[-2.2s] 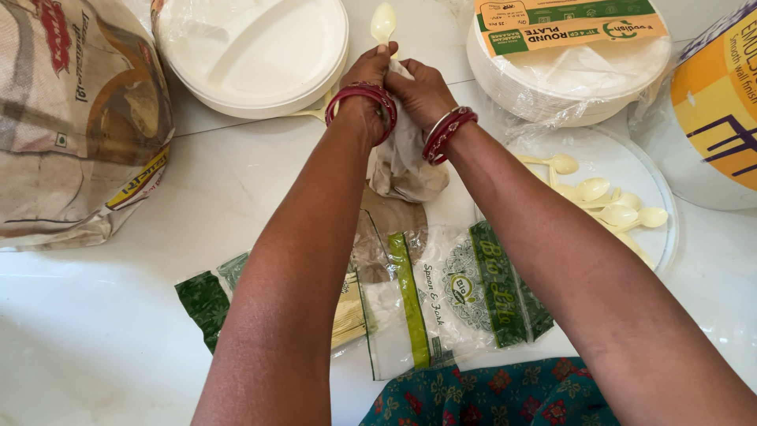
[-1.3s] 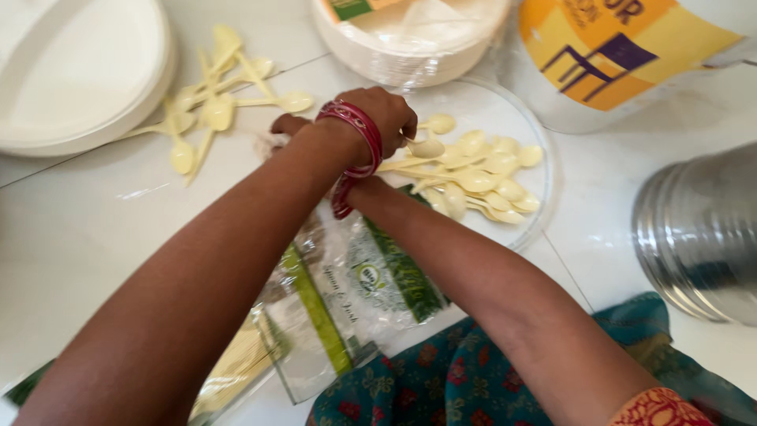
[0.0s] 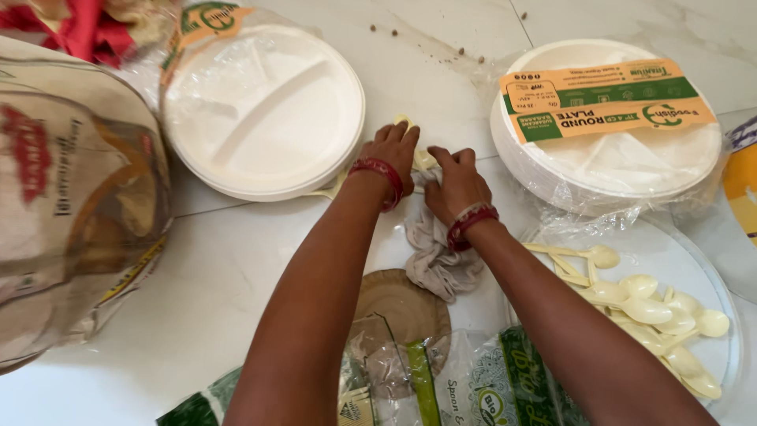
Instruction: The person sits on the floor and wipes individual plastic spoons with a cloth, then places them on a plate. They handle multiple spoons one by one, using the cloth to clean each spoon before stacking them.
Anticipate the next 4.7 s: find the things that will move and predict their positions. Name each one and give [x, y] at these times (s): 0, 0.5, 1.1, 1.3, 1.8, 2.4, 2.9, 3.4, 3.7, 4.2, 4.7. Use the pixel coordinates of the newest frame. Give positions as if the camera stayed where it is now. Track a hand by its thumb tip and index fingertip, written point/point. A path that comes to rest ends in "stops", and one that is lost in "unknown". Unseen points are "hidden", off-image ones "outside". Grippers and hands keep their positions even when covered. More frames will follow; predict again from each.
off-white wiping cloth: [438, 251] [433, 257] [428, 256] [434, 260] [441, 261] [433, 267] [437, 276] [448, 268] [448, 273] [453, 265] [460, 264]
pale yellow plastic spoon: hidden hidden hidden [340, 222] [339, 226] [412, 189] [417, 167] [404, 147] [428, 205] [435, 209] [440, 204]
left hand: [404, 184]/[412, 131] [404, 214]/[407, 175] [343, 225]/[346, 215] [310, 228]/[303, 206] [311, 224]/[309, 216] [413, 187]/[409, 180] [428, 171]/[413, 181] [399, 157]/[399, 174] [418, 214]/[420, 207] [424, 220]/[423, 215] [432, 215]/[428, 208]
right hand: [430, 185]/[430, 152] [420, 198]/[419, 180] [433, 214]/[442, 200] [437, 215]/[444, 208] [445, 220]/[441, 213] [419, 218]/[432, 200] [431, 219]/[437, 207] [469, 215]/[480, 200] [466, 207]/[473, 193] [480, 192]/[486, 180] [490, 186]/[495, 181]

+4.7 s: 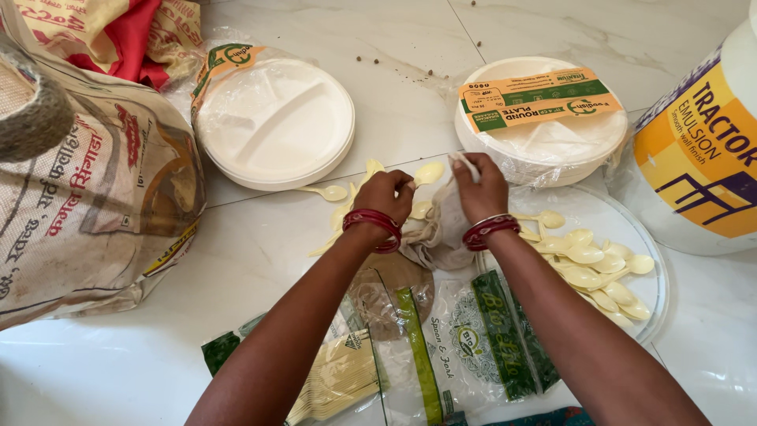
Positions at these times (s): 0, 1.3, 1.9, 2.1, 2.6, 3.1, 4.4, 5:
off-white wiping cloth: [440, 227] [413, 254] [424, 244] [428, 240] [420, 235] [434, 226] [426, 217] [426, 231]
pale yellow plastic spoon: [420, 179] [473, 203] hidden hidden hidden hidden hidden hidden
pale yellow plastic spoon: [324, 192] [324, 192] [324, 192] [324, 192] hidden hidden [404, 203] [403, 169]
left hand: [413, 184]/[411, 183] [452, 210]/[458, 201] [496, 210]/[509, 193] [373, 187]/[382, 181] [319, 217]/[325, 197] [347, 200]/[344, 205] [404, 199]/[389, 224] [395, 174]/[411, 184]
right hand: [456, 161]/[461, 160] [429, 221]/[436, 218] [431, 214]/[444, 188] [449, 200]/[450, 204] [431, 191]/[429, 198] [445, 187]/[444, 176] [412, 192]/[425, 181] [416, 183]/[419, 181]

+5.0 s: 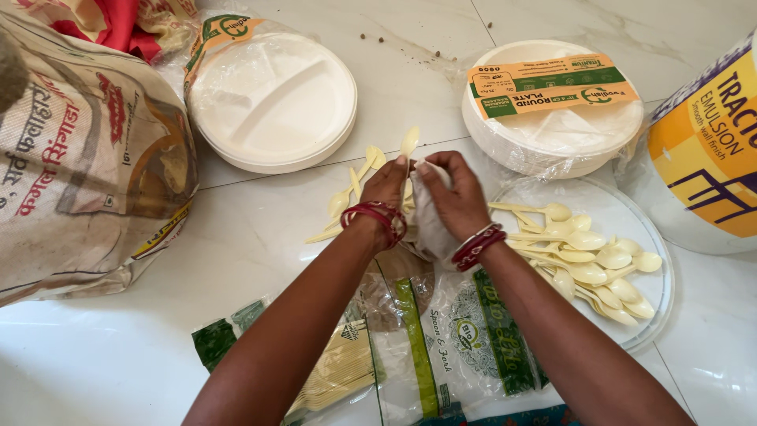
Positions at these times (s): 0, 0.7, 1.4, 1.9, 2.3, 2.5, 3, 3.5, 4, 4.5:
off-white wiping cloth: [431, 219] [427, 225] [412, 235] [464, 233] [466, 200] [447, 202] [469, 196] [450, 212] [461, 216] [450, 214]
pale yellow plastic spoon: [408, 154] [397, 144] [502, 202] hidden hidden hidden hidden hidden hidden hidden
pale yellow plastic spoon: [355, 185] [355, 185] [355, 185] [355, 185] [355, 185] [355, 185] [355, 185] [355, 185] [355, 185] [358, 216]
left hand: [400, 158]/[416, 170] [391, 143]/[407, 150] [542, 248]/[539, 240] [423, 216]/[433, 186] [417, 184]/[426, 177] [429, 178]/[433, 165] [428, 217]/[422, 195] [429, 179]/[427, 182] [373, 185]/[375, 181] [346, 223]/[362, 212]
right hand: [422, 168]/[425, 166] [410, 202]/[418, 183] [423, 226]/[428, 219] [506, 180]/[490, 185] [514, 147]/[504, 156] [465, 177]/[461, 176] [486, 181]/[474, 159] [472, 205]/[470, 185] [466, 206]/[465, 192] [457, 192]/[445, 186]

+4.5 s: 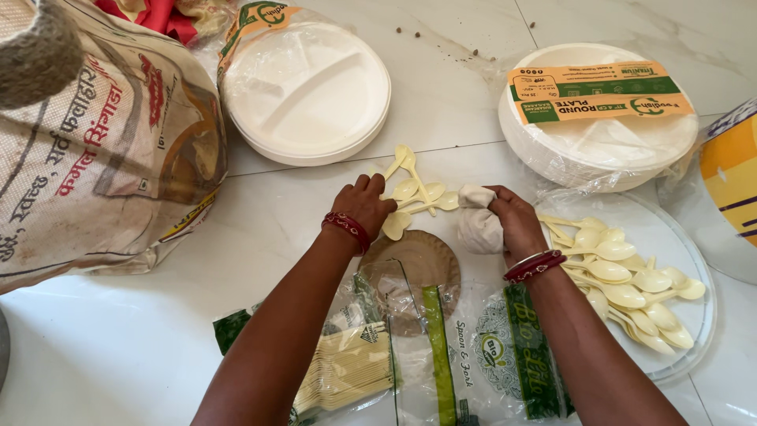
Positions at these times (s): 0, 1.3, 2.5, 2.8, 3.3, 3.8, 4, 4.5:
off-white wiping cloth: [478, 220] [531, 95] [498, 153] [497, 201] [588, 192] [570, 191] [554, 192] [534, 204]
pale yellow plastic spoon: [390, 220] [490, 90] [536, 41] [431, 68] [576, 238] hidden hidden hidden
left hand: [369, 222]/[386, 211] [449, 107]/[450, 92] [490, 41]/[484, 45] [411, 70]/[413, 70] [539, 240]/[534, 233] [524, 227]/[526, 221] [513, 242]/[508, 237] [515, 254]/[508, 249]
right hand: [487, 198]/[474, 191] [530, 72]/[539, 63] [483, 101]/[468, 118] [479, 169]/[475, 175] [576, 173]/[575, 174] [561, 179]/[560, 179] [548, 180]/[545, 179] [524, 194]/[523, 187]

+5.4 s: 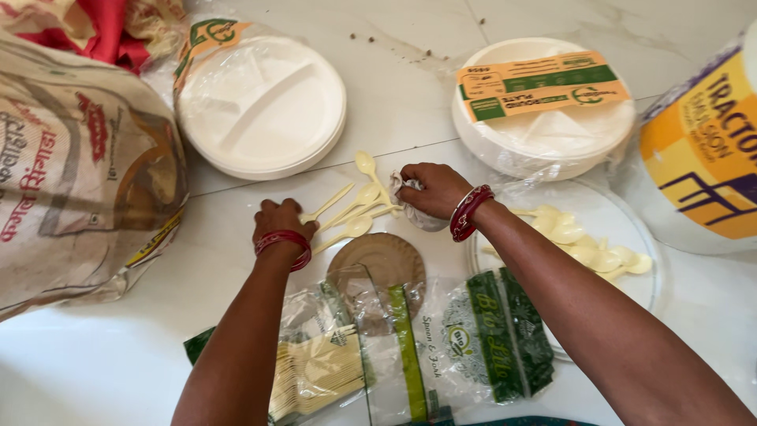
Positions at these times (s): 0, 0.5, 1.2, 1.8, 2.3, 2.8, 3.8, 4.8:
off-white wiping cloth: [416, 205] [383, 175] [441, 177] [444, 186] [434, 191] [438, 128] [452, 129] [476, 131]
pale yellow plastic spoon: [323, 207] [357, 180] [418, 146] [389, 138] [381, 124] hidden hidden [440, 162]
left hand: [317, 226]/[297, 213] [361, 185]/[357, 173] [414, 124]/[400, 116] [379, 92]/[366, 92] [382, 98]/[394, 98] [428, 148]/[435, 160] [427, 147]/[422, 148] [411, 137]/[410, 135]
right hand: [401, 193]/[403, 185] [386, 180]/[385, 169] [416, 154]/[434, 151] [420, 159]/[427, 164] [416, 164]/[422, 170] [430, 132]/[441, 126] [437, 145]/[443, 130] [475, 98]/[481, 99]

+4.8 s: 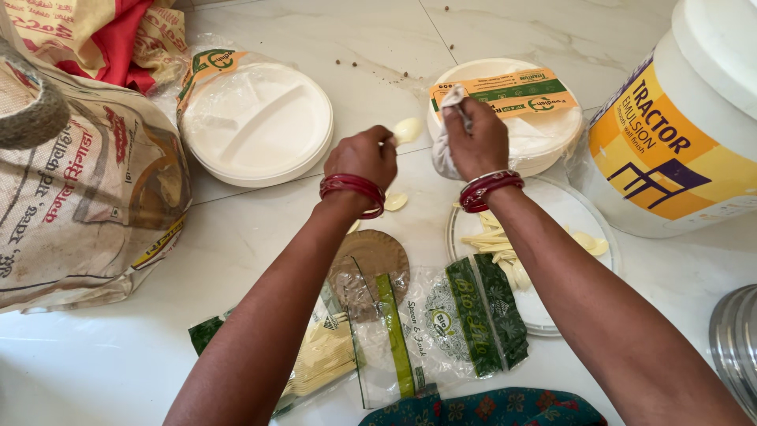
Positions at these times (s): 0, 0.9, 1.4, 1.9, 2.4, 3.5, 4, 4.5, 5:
off-white wiping cloth: [446, 136] [440, 138] [441, 126] [517, 141] [516, 146] [406, 209] [407, 210] [409, 178] [443, 148]
pale yellow plastic spoon: [400, 135] [402, 154] [409, 155] [503, 227] hidden hidden hidden hidden hidden
pale yellow plastic spoon: hidden hidden hidden [352, 203] [352, 203] [347, 199] [325, 197] [387, 169] [395, 149]
left hand: [389, 142]/[389, 142] [392, 159]/[404, 153] [399, 156]/[407, 158] [492, 230]/[490, 231] [483, 205]/[486, 201] [339, 217]/[334, 215] [313, 218]/[312, 205] [383, 179]/[388, 173] [384, 159]/[384, 156]
right hand: [443, 108]/[449, 109] [430, 118]/[443, 109] [441, 135]/[445, 124] [510, 136]/[520, 129] [507, 149]/[516, 142] [394, 200]/[399, 193] [394, 197]/[400, 191] [404, 171]/[405, 162] [437, 138]/[446, 135]

